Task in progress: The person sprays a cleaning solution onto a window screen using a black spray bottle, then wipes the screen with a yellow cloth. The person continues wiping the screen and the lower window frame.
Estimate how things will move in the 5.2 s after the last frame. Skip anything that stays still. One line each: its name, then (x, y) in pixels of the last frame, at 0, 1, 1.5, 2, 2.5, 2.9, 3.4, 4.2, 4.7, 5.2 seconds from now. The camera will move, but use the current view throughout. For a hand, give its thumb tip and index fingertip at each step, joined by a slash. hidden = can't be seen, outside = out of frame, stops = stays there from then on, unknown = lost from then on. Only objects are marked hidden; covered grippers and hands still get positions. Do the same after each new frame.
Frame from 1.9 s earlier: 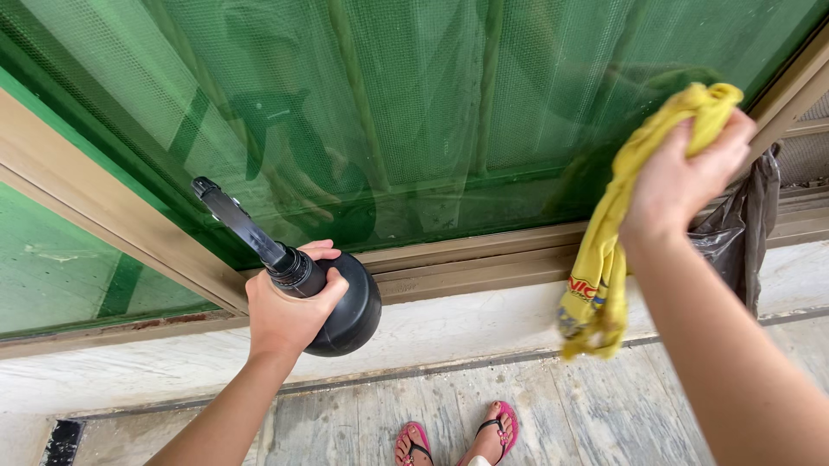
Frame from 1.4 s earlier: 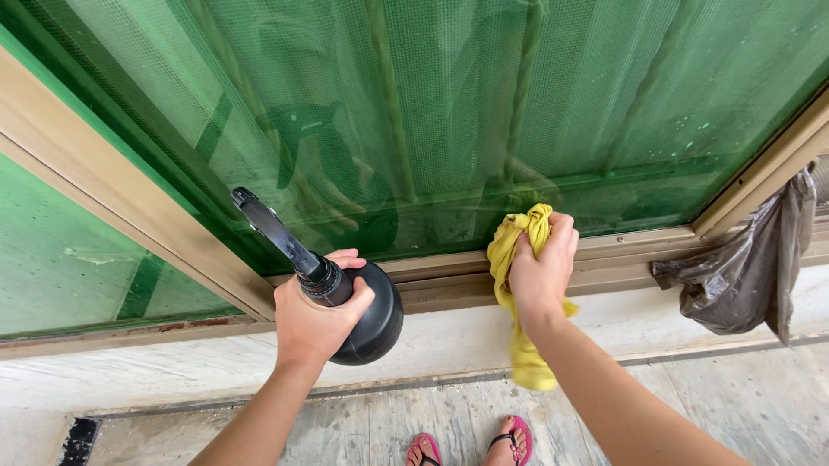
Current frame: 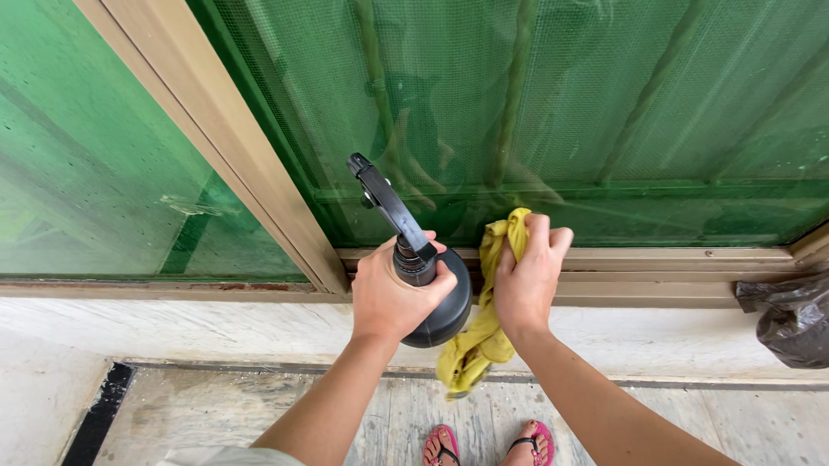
black spray bottle: (421, 274) (417, 276) (417, 278) (414, 280) (415, 275) (420, 276) (431, 285) (362, 271) (364, 276) (363, 278)
yellow cloth: (488, 304) (647, 197) (543, 260) (510, 297) (509, 309) (534, 263) (488, 318) (564, 308) (507, 307) (482, 311)
left hand: (444, 266)/(438, 248) (441, 271)/(436, 255) (441, 269)/(438, 256) (438, 269)/(435, 256) (439, 269)/(433, 255) (442, 270)/(436, 257) (450, 278)/(441, 265) (384, 262)/(378, 251) (385, 264)/(379, 256) (385, 268)/(380, 261)
right hand: (512, 245)/(523, 221) (732, 101)/(751, 83) (572, 194)/(572, 163) (520, 249)/(497, 218) (530, 275)/(508, 235) (562, 196)/(587, 152) (483, 260)/(445, 216) (583, 266)/(577, 232) (524, 266)/(513, 230) (493, 273)/(473, 239)

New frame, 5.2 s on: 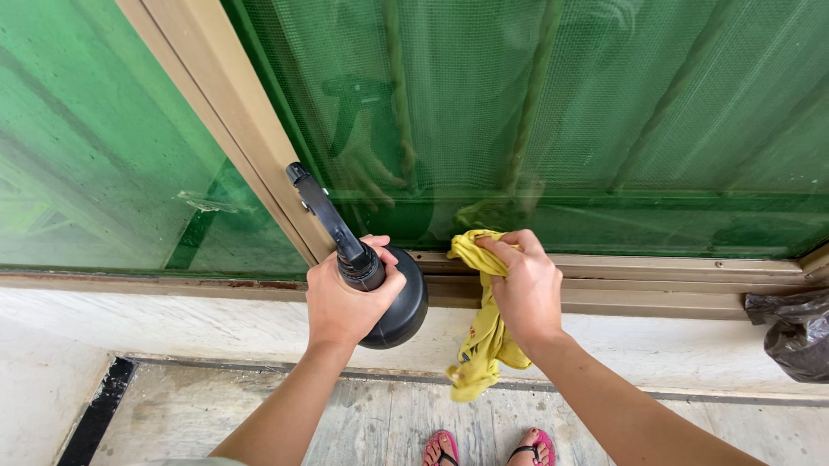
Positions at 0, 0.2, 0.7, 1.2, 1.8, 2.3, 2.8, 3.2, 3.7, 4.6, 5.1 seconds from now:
black spray bottle: (370, 277) (369, 278) (368, 275) (374, 277) (374, 274) (382, 279) (371, 284) (359, 299) (437, 319) (581, 172) (518, 136)
yellow cloth: (488, 313) (490, 315) (530, 293) (467, 300) (480, 249) (440, 305) (448, 317) (524, 326) (620, 291) (720, 183) (655, 242)
left hand: (393, 267)/(388, 261) (391, 269)/(387, 260) (392, 268)/(386, 263) (396, 269)/(390, 264) (396, 268)/(390, 263) (403, 272)/(392, 255) (395, 272)/(389, 265) (385, 289)/(378, 283) (462, 329)/(458, 314) (634, 170)/(622, 162) (564, 133)/(563, 124)
right hand: (500, 276)/(481, 241) (498, 285)/(473, 249) (561, 239)/(584, 218) (471, 253)/(470, 223) (514, 173)/(529, 137) (433, 240)/(411, 205) (457, 270)/(425, 241) (553, 285)/(521, 251) (630, 250)/(617, 210) (752, 47)/outside (658, 176)/(656, 121)

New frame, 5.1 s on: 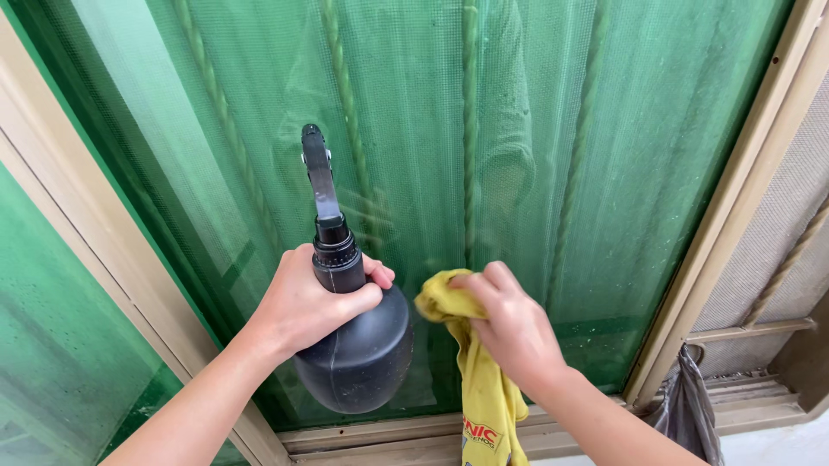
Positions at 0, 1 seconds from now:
black spray bottle: (345, 295) (329, 309)
yellow cloth: (479, 369) (461, 328)
left hand: (374, 292)/(381, 285) (358, 314)/(360, 303)
right hand: (476, 315)/(459, 277) (444, 247)/(441, 213)

